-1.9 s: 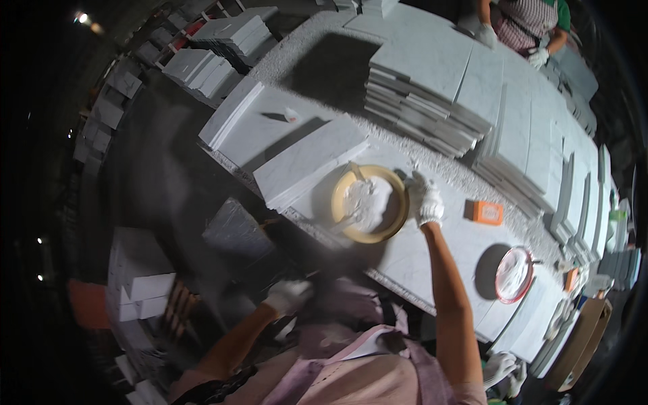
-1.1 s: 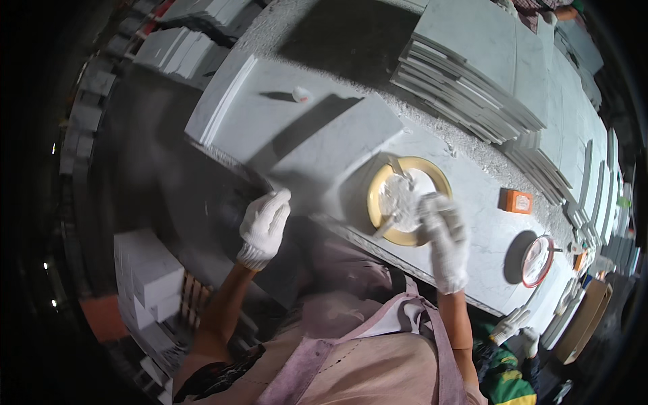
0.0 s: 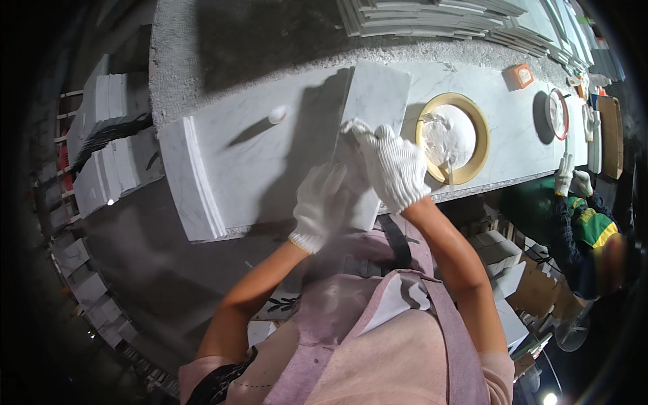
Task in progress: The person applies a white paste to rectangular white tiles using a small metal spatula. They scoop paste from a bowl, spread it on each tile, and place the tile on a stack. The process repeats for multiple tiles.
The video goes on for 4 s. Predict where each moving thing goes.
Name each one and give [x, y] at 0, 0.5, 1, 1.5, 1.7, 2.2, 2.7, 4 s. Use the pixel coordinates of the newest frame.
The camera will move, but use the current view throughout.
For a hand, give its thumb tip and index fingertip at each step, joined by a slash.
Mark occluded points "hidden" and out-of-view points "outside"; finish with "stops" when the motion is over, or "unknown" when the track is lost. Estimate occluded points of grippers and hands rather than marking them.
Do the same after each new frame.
rectangular white marble tile: [367, 142] [369, 142] [362, 143] [356, 144] [353, 145] [356, 144] [360, 142] [369, 139]
small grayish-white scraper piece: [351, 132] [474, 81] [464, 49] stops
gray stool: hidden hidden hidden hidden hidden hidden [414, 242] [419, 222]
left hand: [343, 192]/[339, 166] [342, 195]/[339, 168] [336, 199]/[332, 172] [331, 202]/[324, 174] [331, 203]/[323, 176] [332, 201]/[325, 174] [348, 131]/[351, 101] [390, 159]/[366, 123]
right hand: [364, 156]/[365, 141] [479, 94]/[479, 80] [519, 136]/[528, 122] [397, 236]/[394, 232] [397, 236]/[395, 236] [402, 228]/[402, 227] [434, 216]/[433, 215] [436, 210]/[431, 207]

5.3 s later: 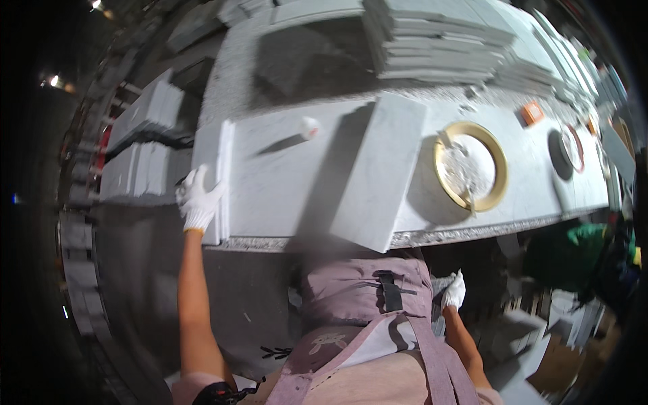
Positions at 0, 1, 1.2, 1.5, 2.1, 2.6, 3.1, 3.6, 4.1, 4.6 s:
small dark metal spatula: [470, 200] [470, 200] [470, 200] [470, 200] [471, 193] [483, 199] [495, 175] [473, 162] [462, 163] [466, 163]
left hand: [221, 185]/[204, 168] [382, 236]/[398, 206] [371, 242]/[376, 217] [346, 214]/[335, 187] [354, 225]/[341, 196] [383, 224]/[391, 200] [447, 180]/[442, 178] [391, 182]/[396, 166] [344, 197]/[343, 183] [343, 196]/[345, 180]
right hand: [461, 272]/[453, 273] [461, 274]/[458, 274] [479, 270]/[485, 267] [463, 242]/[488, 229] [476, 214]/[479, 197] [491, 217]/[496, 211] [498, 191]/[493, 184] [485, 176]/[487, 167] [471, 172]/[473, 167] [477, 175]/[478, 170]

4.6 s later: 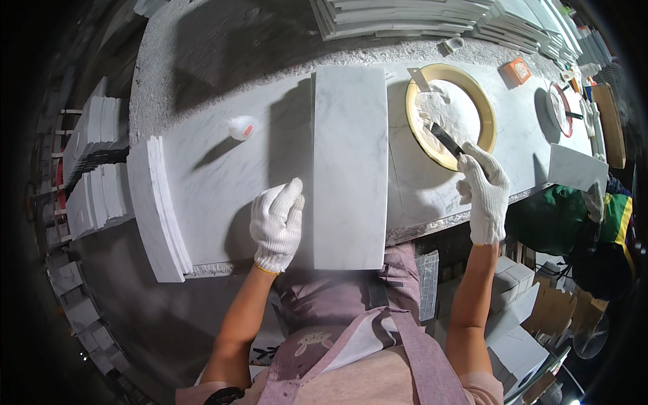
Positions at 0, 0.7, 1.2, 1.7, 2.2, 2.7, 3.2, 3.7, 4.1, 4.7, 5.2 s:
small dark metal spatula: [449, 142] [379, 190] [418, 207] [388, 201] [370, 190] [366, 193] [374, 203] [371, 203] [407, 178] stops
small white squeeze bottle with red label: [242, 128] [242, 128] [242, 128] [252, 150] [262, 163] [263, 163] [267, 163] [269, 181] [308, 185] [318, 185] [323, 185]
left hand: [300, 200]/[298, 183] [300, 197]/[296, 181] [254, 142]/[215, 132] [267, 147]/[251, 140] [281, 161]/[261, 153] [282, 162]/[261, 152] [284, 162]/[262, 150] [285, 181]/[265, 162] [296, 190]/[301, 166] [300, 186]/[306, 168] [301, 184]/[310, 170]
right hand: [463, 158]/[463, 149] [406, 208]/[404, 192] [422, 224]/[403, 213] [400, 218]/[398, 181] [387, 215]/[377, 190] [386, 225]/[376, 198] [392, 231]/[379, 205] [390, 233]/[378, 208] [410, 199]/[412, 178] [403, 203]/[409, 182] [403, 202]/[408, 180]

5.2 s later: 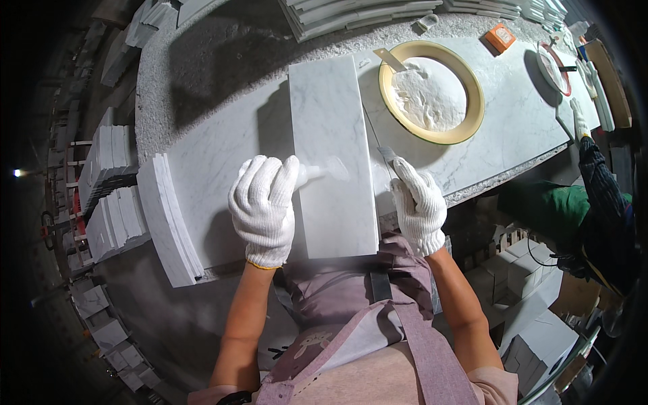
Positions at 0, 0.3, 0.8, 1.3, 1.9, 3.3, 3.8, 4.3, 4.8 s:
small dark metal spatula: [392, 161] [392, 161] [392, 160] [417, 171] [430, 118] [345, 125] [340, 122] [344, 129] [352, 127]
small white squeeze bottle with red label: [303, 173] [303, 173] [304, 174] [293, 174] [255, 159] [259, 157] [258, 155] [240, 160] [250, 157]
left hand: [289, 178]/[290, 161] [285, 181]/[293, 160] [288, 179]/[296, 162] [283, 181]/[281, 158] [266, 158]/[244, 150] [272, 156]/[254, 150] [270, 159]/[253, 151] [254, 159]/[230, 152] [262, 158]/[246, 153]
right hand: [396, 186]/[396, 161] [397, 186]/[397, 162] [397, 186]/[397, 160] [417, 188]/[422, 159] [441, 133]/[438, 114] [363, 132]/[354, 109] [359, 142]/[342, 114] [349, 154]/[345, 125] [365, 155]/[349, 124]

